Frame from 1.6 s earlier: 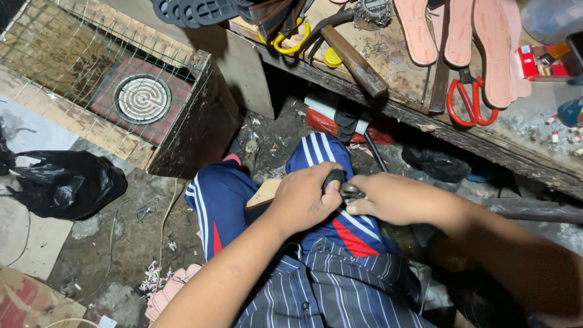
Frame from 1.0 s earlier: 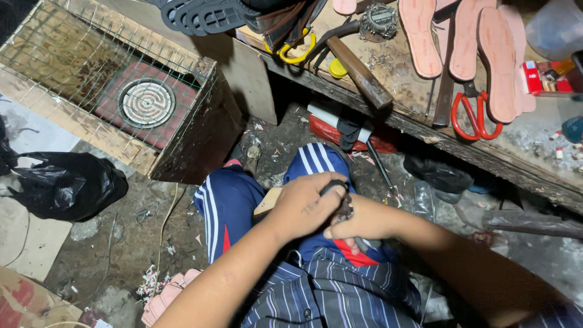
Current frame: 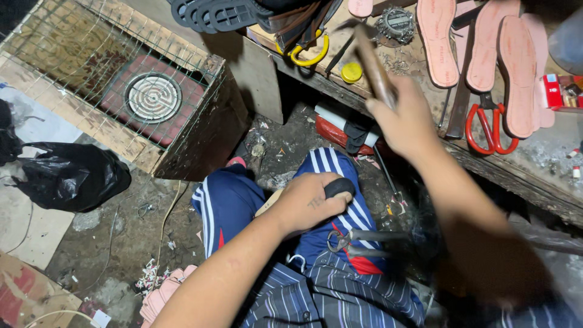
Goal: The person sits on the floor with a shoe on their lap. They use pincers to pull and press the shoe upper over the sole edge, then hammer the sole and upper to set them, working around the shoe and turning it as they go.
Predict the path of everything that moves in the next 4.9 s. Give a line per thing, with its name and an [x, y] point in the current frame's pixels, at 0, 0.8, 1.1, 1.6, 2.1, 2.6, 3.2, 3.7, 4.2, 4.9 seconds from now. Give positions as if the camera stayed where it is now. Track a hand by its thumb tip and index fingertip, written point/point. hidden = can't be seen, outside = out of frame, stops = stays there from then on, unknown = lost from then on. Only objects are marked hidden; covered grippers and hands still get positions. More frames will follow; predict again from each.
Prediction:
black shoe on a wooden last with pink insole: [301, 202] [305, 211] [307, 219] [307, 224] [307, 225] [308, 224] [307, 226] [311, 221] [310, 207] [275, 188]
metal pincers with grey handles: [360, 242] [361, 242] [402, 195] [492, 103] stops
cobbler's hammer with wooden handle: [375, 71] [407, 218] [450, 198] [405, 184] [392, 205] [387, 199] [360, 208] [412, 183] [414, 185] [379, 176]
left hand: [345, 202]/[340, 198] [341, 198]/[338, 197] [343, 200]/[341, 202] [338, 186]/[335, 192] [334, 203]/[339, 194] [333, 208]/[335, 179] [333, 205]/[336, 181] [332, 205]/[332, 179] [325, 200]/[324, 164] [323, 189]/[322, 159]
right hand: [372, 103]/[389, 77] [381, 227]/[383, 210] [427, 204]/[430, 197] [393, 197]/[392, 191] [386, 231]/[380, 219] [390, 232]/[381, 213] [369, 232]/[382, 223] [379, 207]/[384, 208] [398, 204]/[399, 198] [380, 194]/[385, 166]

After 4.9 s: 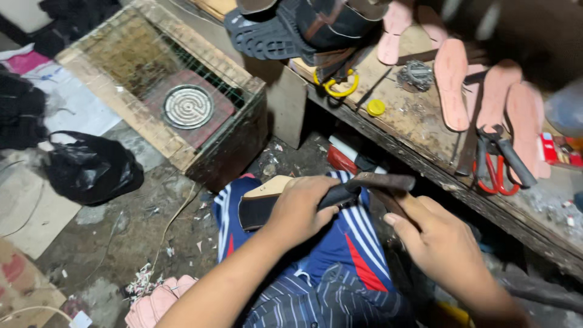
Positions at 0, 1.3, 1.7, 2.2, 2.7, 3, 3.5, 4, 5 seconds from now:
black shoe on a wooden last with pink insole: [291, 202] [247, 195] [248, 208] [211, 177] [254, 193] [279, 231] [275, 222] [287, 214] [280, 233]
cobbler's hammer with wooden handle: [394, 200] [457, 153] [328, 201] [444, 133] [447, 147] stops
left hand: [336, 209]/[339, 181] [252, 206]/[245, 170] [257, 216]/[248, 187] [209, 176]/[186, 156] [251, 193]/[233, 161] [271, 222]/[263, 193] [258, 222]/[253, 184] [288, 265]/[303, 256] [277, 220]/[279, 197]
right hand: [390, 221]/[396, 196] [452, 163]/[464, 145] [343, 217]/[339, 178] [445, 143]/[458, 122] [333, 193]/[331, 176] [301, 208]/[298, 212] [289, 223]/[286, 202] [317, 207]/[292, 204] [296, 210]/[286, 180]

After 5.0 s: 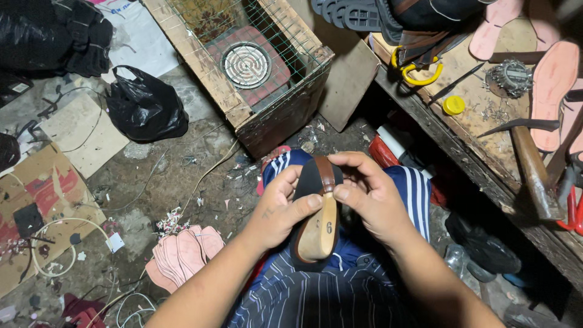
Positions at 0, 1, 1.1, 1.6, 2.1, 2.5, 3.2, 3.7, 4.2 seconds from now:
black shoe on a wooden last with pink insole: [316, 211] [333, 216] [332, 217] [350, 228] [353, 230] [311, 174] [310, 169] [342, 208] [341, 226]
metal pincers with grey handles: [572, 176] [572, 176] [572, 176] [572, 176] [572, 176] [572, 176] [487, 194] [382, 263] [395, 280]
left hand: [317, 199]/[322, 176] [345, 199]/[336, 148] [344, 199]/[336, 152] [368, 220]/[364, 159] [369, 223]/[362, 165] [316, 188]/[309, 124] [318, 195]/[306, 128] [345, 227]/[343, 168] [362, 248]/[361, 202]
right hand: [337, 193]/[333, 160] [355, 179]/[344, 169] [354, 207]/[354, 177] [371, 193]/[365, 183] [367, 204]/[370, 189] [534, 155]/[549, 140] [469, 227]/[466, 198] [381, 290]/[359, 239] [390, 300]/[365, 268]

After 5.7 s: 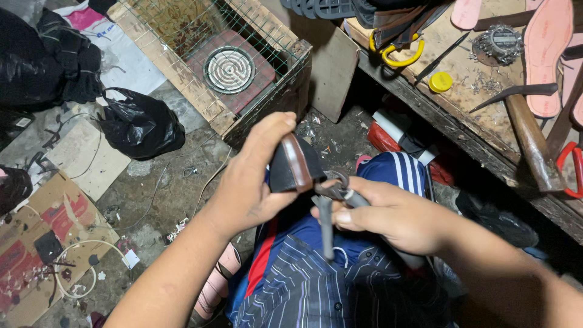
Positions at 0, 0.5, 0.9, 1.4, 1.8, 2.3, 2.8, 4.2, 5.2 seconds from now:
black shoe on a wooden last with pink insole: [295, 166] [298, 162] [335, 166] [329, 177] [337, 172] [337, 183] [336, 180] [336, 179] [344, 181]
metal pincers with grey handles: [339, 202] [336, 207] [386, 214] [411, 230] [392, 228] [386, 219] [386, 214] [390, 200] [399, 205]
left hand: [299, 186]/[290, 122] [313, 181]/[291, 116] [386, 177]/[388, 139] [377, 196]/[390, 164] [358, 180]/[350, 159] [349, 202]/[351, 178] [352, 199]/[357, 180] [365, 181]/[360, 165] [324, 198]/[329, 158]
right hand: [340, 216]/[315, 198] [324, 215]/[319, 196] [389, 213]/[369, 197] [394, 217]/[376, 213] [377, 227]/[368, 209] [379, 234]/[383, 205] [383, 228]/[393, 218] [380, 212]/[393, 198] [388, 219]/[388, 202]

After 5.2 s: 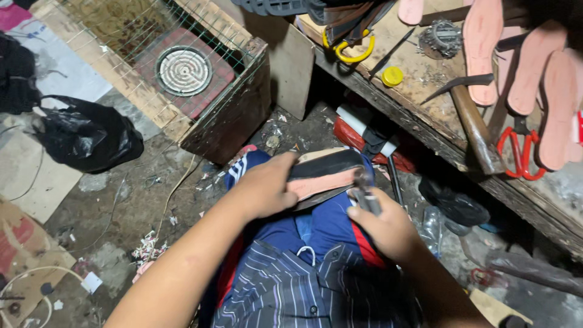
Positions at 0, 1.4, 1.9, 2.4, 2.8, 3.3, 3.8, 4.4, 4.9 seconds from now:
black shoe on a wooden last with pink insole: [312, 178] [298, 164] [291, 173] [297, 171] [298, 177] [299, 173] stops
metal pincers with grey handles: [364, 198] [310, 208] [297, 207] [296, 212] [289, 220] [301, 214] [294, 210] [302, 204] [305, 200]
left hand: [293, 197]/[295, 156] [289, 203]/[284, 159] [271, 205]/[276, 161] [286, 204]/[295, 169] [278, 218]/[289, 175] [285, 200]/[289, 172] [280, 195]/[285, 170] [288, 192]/[295, 168] [293, 189]/[299, 165]
right hand: [356, 212]/[356, 195] [319, 215]/[318, 180] [291, 206]/[305, 190] [305, 220]/[305, 189] [308, 229]/[313, 216] [315, 223]/[315, 202] [312, 230]/[318, 213] [321, 219]/[324, 208] [323, 213]/[323, 205]

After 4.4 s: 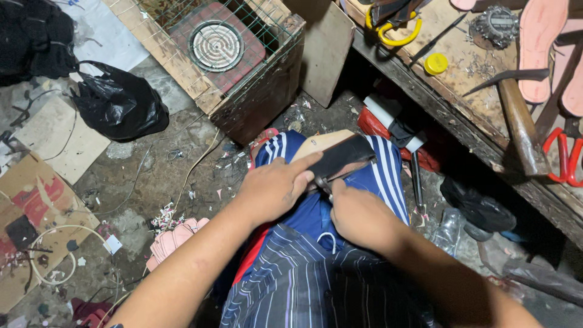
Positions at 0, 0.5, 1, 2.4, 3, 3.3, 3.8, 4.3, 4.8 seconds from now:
black shoe on a wooden last with pink insole: [323, 159] [324, 159] [325, 158] [319, 174] [325, 179] [324, 177] [336, 170] [324, 152] [324, 152]
metal pincers with grey handles: [326, 189] [330, 185] [335, 184] [371, 237] stops
cobbler's hammer with wooden handle: [520, 123] [520, 123] [520, 123] [412, 181] [361, 185] [413, 197] [332, 185] [391, 159] [337, 169]
left hand: [310, 177]/[319, 154] [315, 174]/[323, 152] [322, 168]/[324, 143] [294, 197]/[291, 173] [308, 196]/[304, 177] [310, 193]/[306, 176] [310, 190]/[309, 172] [298, 181]/[295, 147] [300, 182]/[298, 147]
right hand: [339, 208]/[343, 198] [341, 202]/[342, 194] [342, 198]/[346, 190] [407, 206]/[412, 181] [355, 203]/[356, 181] [371, 199]/[369, 152] [343, 209]/[356, 196] [393, 183]/[394, 154] [348, 190]/[346, 162]

